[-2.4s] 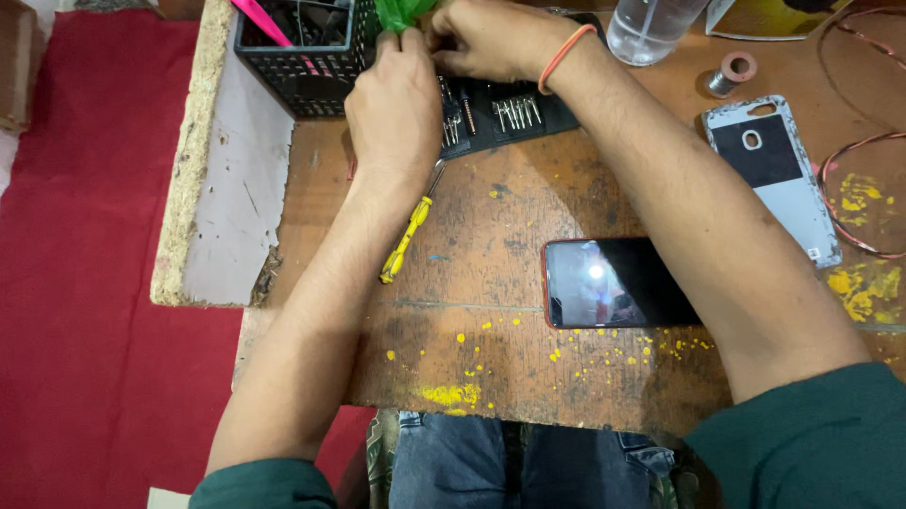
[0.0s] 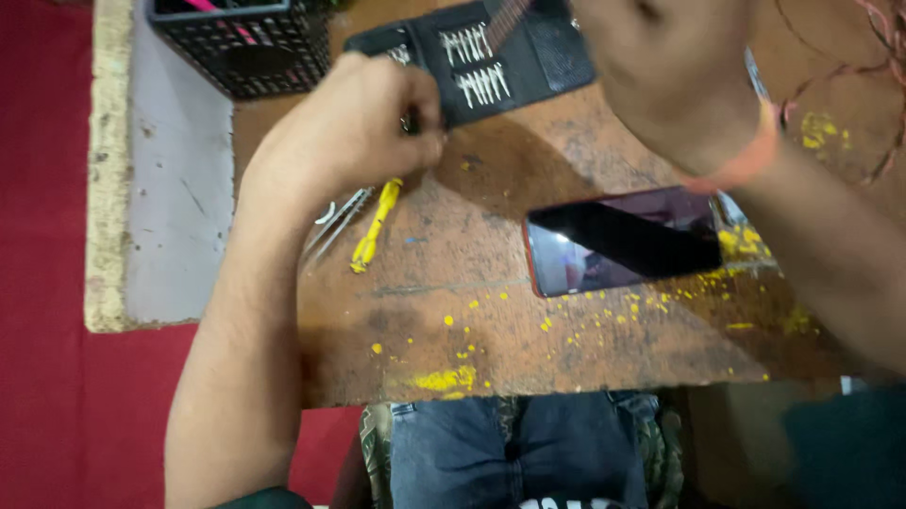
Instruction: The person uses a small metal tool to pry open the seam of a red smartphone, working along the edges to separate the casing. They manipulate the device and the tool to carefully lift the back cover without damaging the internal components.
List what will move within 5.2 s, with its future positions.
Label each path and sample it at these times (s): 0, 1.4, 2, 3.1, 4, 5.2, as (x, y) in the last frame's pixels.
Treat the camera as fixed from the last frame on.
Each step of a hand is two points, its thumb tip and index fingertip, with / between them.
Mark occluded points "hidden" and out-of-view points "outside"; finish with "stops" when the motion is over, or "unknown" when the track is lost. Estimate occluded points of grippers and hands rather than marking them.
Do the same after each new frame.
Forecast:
copper-handled precision screwdriver: (510, 20) (639, 193) (630, 188) (637, 195) (633, 196) (611, 193)
left hand: (433, 140)/(429, 123) (615, 167)/(626, 164) (601, 165)/(618, 155) (601, 151)/(610, 139) (597, 152)/(590, 147) (584, 149)/(591, 146)
right hand: (624, 12)/(612, 17) (641, 190)/(673, 167) (629, 195)/(651, 173) (625, 204)/(637, 182) (624, 204)/(639, 181) (622, 203)/(609, 190)

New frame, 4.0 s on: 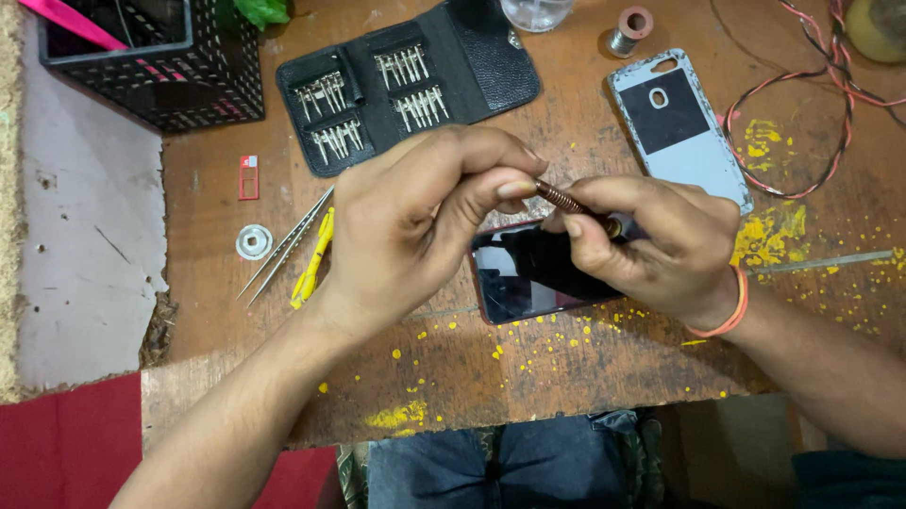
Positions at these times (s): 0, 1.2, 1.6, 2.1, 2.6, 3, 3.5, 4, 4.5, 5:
red smartphone: (561, 271) (561, 271) (561, 271) (561, 271) (561, 272) (561, 272) (564, 277) (564, 264) (573, 245) (591, 240)
copper-handled precision screwdriver: (575, 208) (554, 205) (548, 201) (576, 184) (446, 116) (484, 164) (491, 190) (511, 180) (532, 149) (477, 160)
left hand: (520, 175)/(514, 169) (510, 170)/(519, 164) (512, 164)/(522, 155) (521, 195)/(545, 144) (480, 132)/(471, 118) (503, 175)/(505, 154) (515, 277)/(509, 198) (498, 330)/(519, 209) (493, 296)/(546, 175) (506, 232)/(502, 171)
right hand: (567, 216)/(582, 190) (566, 215)/(553, 200) (569, 214)/(549, 198) (611, 200)/(598, 123) (581, 333)/(531, 216) (572, 326)/(535, 209) (566, 323)/(537, 226) (567, 324)/(548, 202) (555, 293)/(572, 192) (607, 271)/(571, 216)

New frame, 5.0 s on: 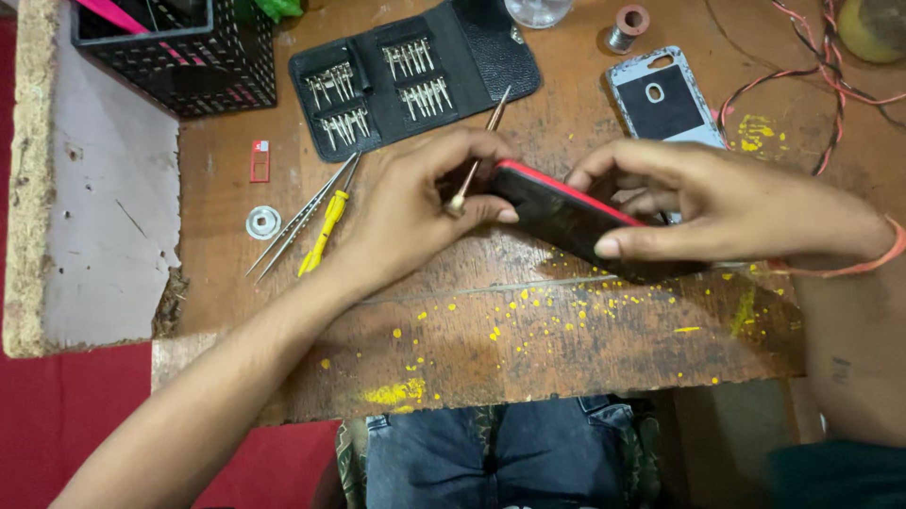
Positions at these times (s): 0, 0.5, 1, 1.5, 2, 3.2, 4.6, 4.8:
red smartphone: (587, 226) (585, 229) (647, 171) (604, 205) (586, 223) (580, 226) (566, 224) (566, 223)
copper-handled precision screwdriver: (481, 151) (476, 134) (528, 239) (535, 265) (591, 285) (590, 292) (554, 278) (551, 277)
left hand: (508, 221)/(505, 162) (490, 205)/(515, 166) (555, 293)/(560, 187) (561, 312)/(579, 232) (590, 311)/(595, 264) (581, 319)/(579, 277) (584, 279)/(501, 275) (577, 283)/(498, 270)
right hand: (604, 257)/(570, 206) (581, 265)/(530, 136) (585, 281)/(697, 140) (648, 293)/(648, 187) (627, 324)/(636, 218) (615, 332)/(629, 225) (535, 260)/(602, 225) (537, 254)/(600, 226)

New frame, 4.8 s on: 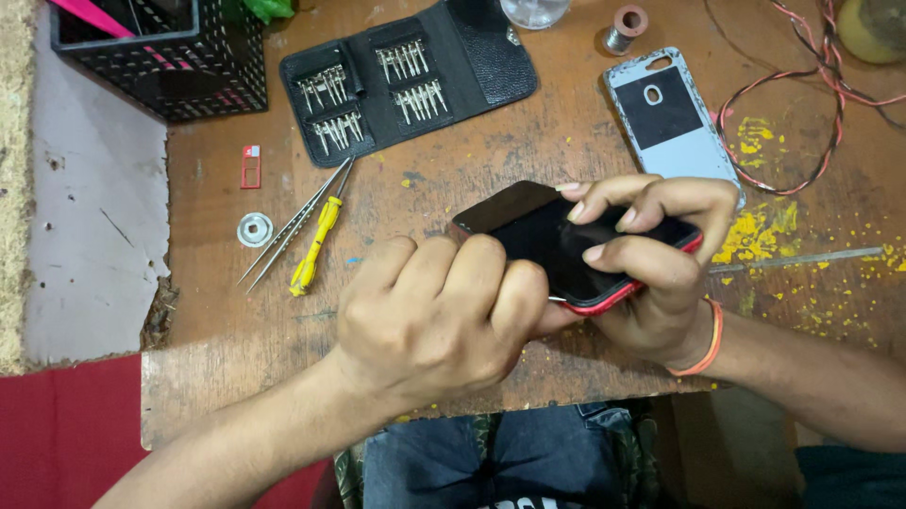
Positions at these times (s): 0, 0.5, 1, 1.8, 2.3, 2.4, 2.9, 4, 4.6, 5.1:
red smartphone: (569, 243) (564, 264) (556, 262) (553, 246) (542, 267) (547, 272) (601, 175) (557, 220) (556, 235) (544, 227)
copper-handled precision screwdriver: (552, 300) (557, 327) (481, 319) (363, 307) (372, 250) (380, 241) (504, 255) (505, 197) (520, 230) (516, 228)
left hand: (579, 306)/(497, 291) (579, 356)/(516, 308) (555, 342)/(511, 318) (522, 288)/(489, 322) (504, 302)/(457, 314) (498, 298)/(459, 302) (568, 327)/(531, 246) (470, 238)/(500, 171) (507, 257)/(512, 216) (511, 255)/(503, 215)
right hand: (537, 269)/(604, 246) (526, 329)/(588, 270) (531, 304)/(575, 291) (519, 306)/(580, 265) (574, 304)/(568, 281) (565, 287)/(537, 257) (576, 197)/(568, 159) (564, 236)/(584, 208) (546, 251)/(570, 205) (539, 246)/(565, 200)

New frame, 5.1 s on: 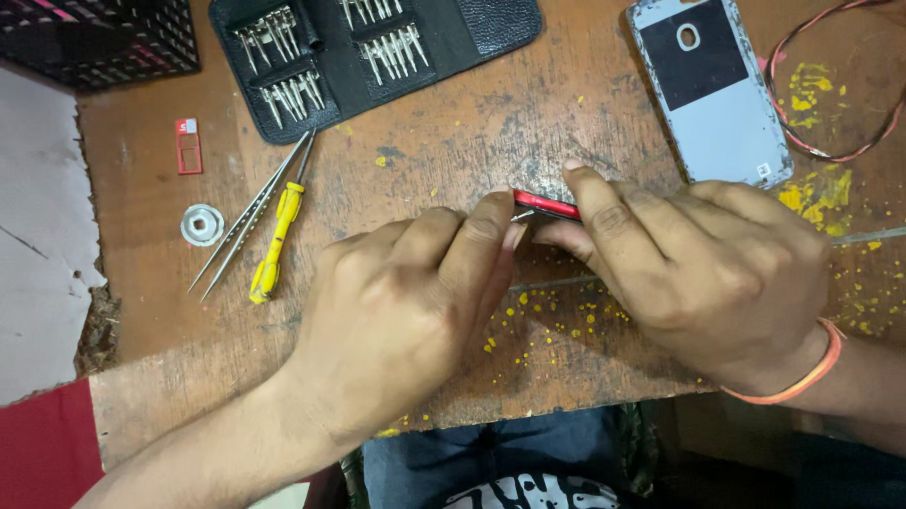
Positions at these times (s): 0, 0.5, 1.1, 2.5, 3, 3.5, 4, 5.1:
red smartphone: (555, 211) (555, 209) (551, 207) (532, 215) (546, 192) (545, 192) (546, 193) (532, 182)
copper-handled precision screwdriver: (518, 216) (520, 211) (517, 206) (372, 136) (453, 216) (459, 220) (462, 219) (495, 180)
left hand: (512, 251)/(501, 199) (512, 239)/(504, 199) (514, 238)/(503, 182) (417, 89)/(401, 75) (493, 195)/(492, 149) (496, 207)/(492, 152) (495, 204)/(494, 157) (485, 204)/(478, 120)
right hand: (548, 236)/(586, 174) (544, 232)/(587, 167) (549, 222)/(588, 182) (542, 241)/(568, 195) (545, 208)/(584, 172) (536, 212)/(572, 162) (535, 210)/(571, 162) (534, 201)/(573, 161)

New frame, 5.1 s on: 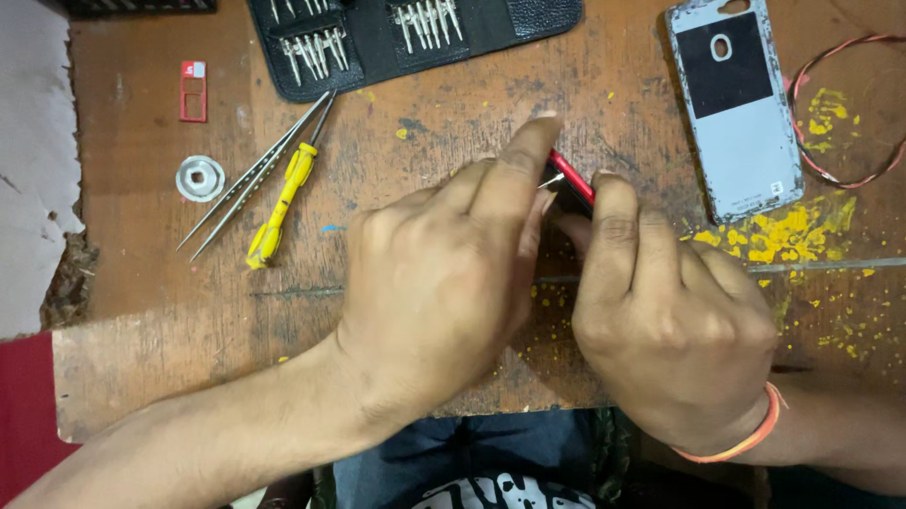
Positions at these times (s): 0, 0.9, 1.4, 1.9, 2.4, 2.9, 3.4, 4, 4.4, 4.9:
red smartphone: (578, 188) (582, 190) (577, 196) (595, 276) (587, 258) (598, 267) (599, 270) (597, 268) (587, 269) (594, 281)
copper-handled precision screwdriver: (546, 182) (515, 193) (523, 193) (487, 180) (476, 189) (474, 186) (476, 214) (556, 180) (553, 175) hidden
left hand: (531, 206)/(539, 116) (525, 171)/(545, 148) (517, 174)/(538, 152) (514, 182)/(522, 124) (503, 195)/(509, 119) (508, 196)/(504, 155) (515, 252)/(544, 172) (522, 254)/(541, 164) (519, 251)/(536, 165) (510, 253)/(542, 149)
right hand: (576, 208)/(624, 171) (584, 219)/(632, 174) (583, 229)/(627, 184) (554, 222)/(588, 188) (547, 206)/(532, 136) (563, 220)/(535, 154) (566, 248)/(539, 169) (558, 252)/(532, 170) (558, 273)/(531, 177) (564, 275)/(530, 185)

